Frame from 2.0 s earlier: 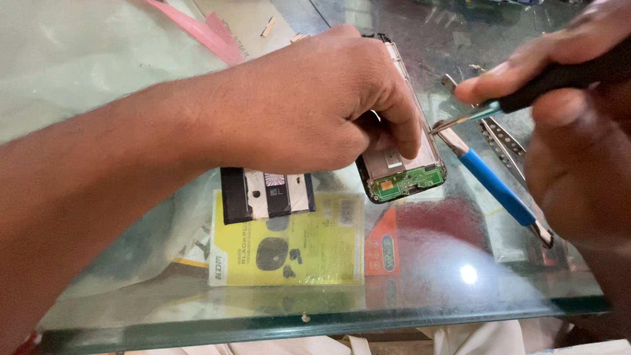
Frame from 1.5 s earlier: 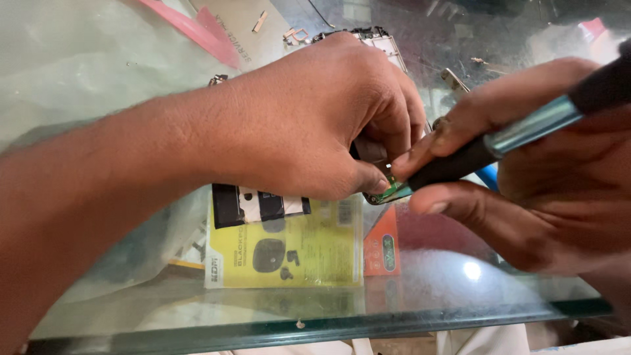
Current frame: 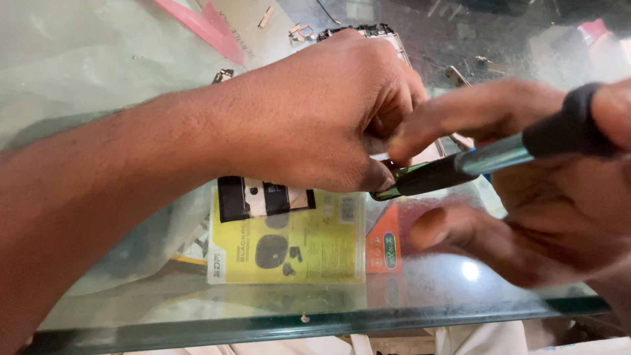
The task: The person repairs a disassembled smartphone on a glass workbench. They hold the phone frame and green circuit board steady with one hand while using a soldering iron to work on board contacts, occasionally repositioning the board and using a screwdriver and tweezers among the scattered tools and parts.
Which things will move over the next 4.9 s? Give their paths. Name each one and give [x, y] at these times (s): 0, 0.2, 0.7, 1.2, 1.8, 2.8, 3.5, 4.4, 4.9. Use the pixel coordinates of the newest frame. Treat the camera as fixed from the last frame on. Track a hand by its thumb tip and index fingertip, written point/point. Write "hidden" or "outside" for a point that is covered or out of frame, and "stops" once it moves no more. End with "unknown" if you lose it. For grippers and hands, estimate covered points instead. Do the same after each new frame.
black and teal screwdriver: [488, 160] [487, 156] [574, 68] [578, 44] [584, 37] [572, 35] [556, 100] [579, 94] [560, 139]
smartphone frame with green circuit board: [396, 54] [395, 53] [404, 122] [415, 128] [419, 127] [409, 87] [414, 91] [406, 72] [399, 69]
left hand: [367, 178]/[383, 170] [378, 179]/[395, 168] [369, 178]/[384, 173] [368, 196]/[381, 175] [398, 198]/[374, 179] [432, 193]/[402, 163] [371, 171]/[382, 168] [384, 176]/[387, 174] [377, 172]/[393, 173]
right hand: [431, 215]/[445, 146] [408, 177]/[397, 148] [578, 93]/[566, 88] [539, 74]/[542, 43] [528, 75]/[548, 28] [506, 74]/[523, 40] [485, 143]/[505, 98] [486, 141]/[516, 94] [455, 163]/[479, 117]

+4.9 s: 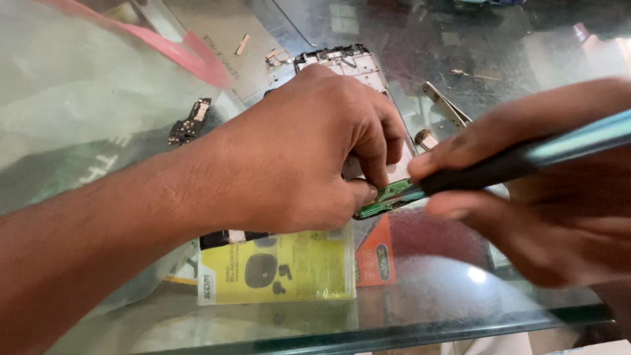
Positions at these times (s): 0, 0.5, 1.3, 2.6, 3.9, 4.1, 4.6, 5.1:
black and teal screwdriver: [523, 161] [509, 155] [530, 119] [581, 212] [600, 209] outside [577, 173] [568, 179]
smartphone frame with green circuit board: [370, 94] [369, 92] [377, 98] [394, 150] [396, 148] [396, 150] [399, 155] [397, 158]
right hand: [426, 185]/[447, 139] [403, 184]/[413, 160] [457, 161]/[477, 117] [504, 210]/[539, 192] [499, 183]/[516, 188] [566, 156]/[581, 153] [513, 175]/[516, 177] [499, 160]/[513, 157]

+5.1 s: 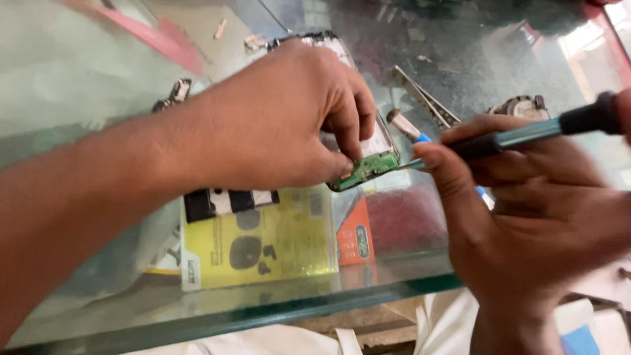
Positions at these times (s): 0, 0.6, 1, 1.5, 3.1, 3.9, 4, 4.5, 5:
black and teal screwdriver: [508, 138] [468, 152] [492, 157] [513, 152] [572, 197] [518, 132] [511, 124] [478, 83] [503, 51]
smartphone frame with green circuit board: [370, 133] [371, 131] [371, 134] [371, 131] [368, 136] [339, 122] stops
black plastic speaker module: hidden hidden hidden hidden hidden [280, 122] [280, 122] [269, 116] [346, 106]
left hand: [338, 168]/[355, 166] [333, 161]/[350, 159] [329, 161]/[346, 160] [339, 161]/[352, 159] [328, 174]/[341, 174] [329, 82]/[330, 74] [319, 82]/[327, 76] [255, 128]/[277, 100] [347, 110]/[373, 70]
right hand: [454, 127]/[465, 124] [390, 122]/[415, 109] [423, 149]/[426, 135] [436, 142]/[453, 149] [556, 206]/[528, 213] unknown

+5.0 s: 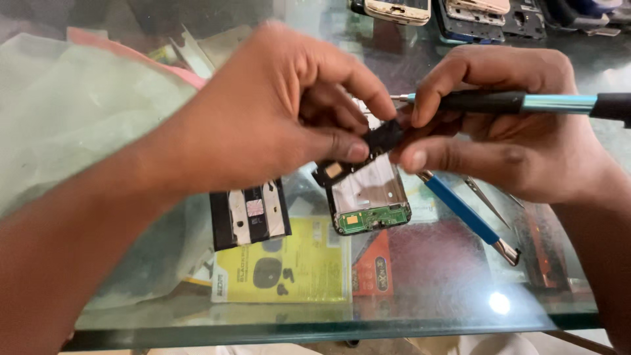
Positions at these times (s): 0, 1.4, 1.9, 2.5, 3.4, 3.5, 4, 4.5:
black and teal screwdriver: [518, 103] [514, 83] [506, 123] [513, 129] [494, 197] [488, 196] [487, 191] [476, 220]
smartphone frame with green circuit board: [367, 177] [367, 177] [367, 177] [367, 177] [367, 177] [367, 177] [371, 145] [366, 146]
black plastic speaker module: [360, 151] [381, 146] [379, 174] [389, 187] [387, 224] stops
left hand: [362, 154]/[387, 119] [359, 145]/[391, 134] [363, 160]/[386, 160] [360, 176]/[391, 171] [351, 234]/[378, 222] [350, 233]/[372, 221] [359, 233]/[356, 224] [354, 239]/[347, 233]
right hand: [406, 145]/[418, 120] [427, 131]/[434, 104] [421, 182]/[418, 156] [430, 195]/[424, 168] [428, 219]/[414, 198] [424, 220]/[414, 202] [422, 216]/[409, 193] [415, 230]/[400, 201]

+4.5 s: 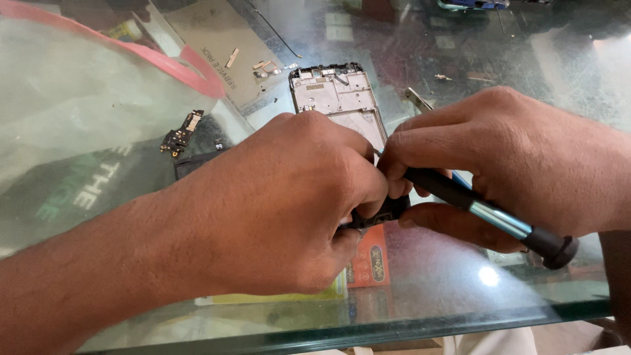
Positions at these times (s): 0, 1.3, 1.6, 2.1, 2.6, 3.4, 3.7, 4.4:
black and teal screwdriver: [478, 207] [473, 203] [473, 204] [469, 210] [473, 208] [476, 169] [469, 166] [451, 167]
black plastic speaker module: [380, 211] [374, 208] [374, 208] [373, 210] [373, 209] [363, 203] stops
left hand: [345, 234]/[337, 228] [334, 230]/[346, 221] [338, 229]/[352, 220] [335, 227]/[355, 223] [340, 231]/[348, 222] [342, 219]/[365, 208] [341, 219]/[362, 207] [324, 211]/[363, 199]
right hand: [411, 220]/[395, 188] [414, 216]/[392, 188] [415, 215]/[389, 189] [423, 197]/[381, 197] [415, 215]/[387, 193] [409, 184]/[393, 168] [406, 188]/[398, 166] [402, 195]/[390, 164]

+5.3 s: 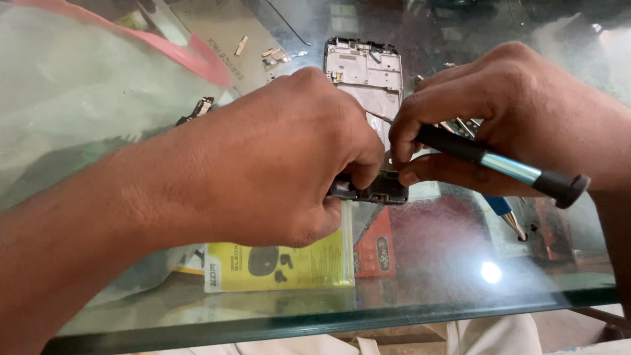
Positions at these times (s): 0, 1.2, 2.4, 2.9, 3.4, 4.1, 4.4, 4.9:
black and teal screwdriver: [485, 158] [475, 179] [476, 168] [480, 165] [479, 159] [516, 117] [627, 85] outside
black plastic speaker module: [370, 189] [367, 176] [365, 172] [365, 172] [363, 170] [369, 172] [376, 172] [385, 183]
left hand: [319, 197]/[345, 188] [325, 179]/[348, 164] [326, 169]/[356, 158] [312, 164]/[348, 157] [318, 169]/[333, 162] [342, 171]/[374, 166] [345, 162]/[371, 169] [351, 184]/[380, 185]
right hand: [412, 174]/[409, 151] [411, 198]/[395, 163] [412, 189]/[391, 170] [420, 189]/[395, 171] [416, 178]/[394, 165] [425, 97]/[426, 82] [456, 78]/[441, 46] outside

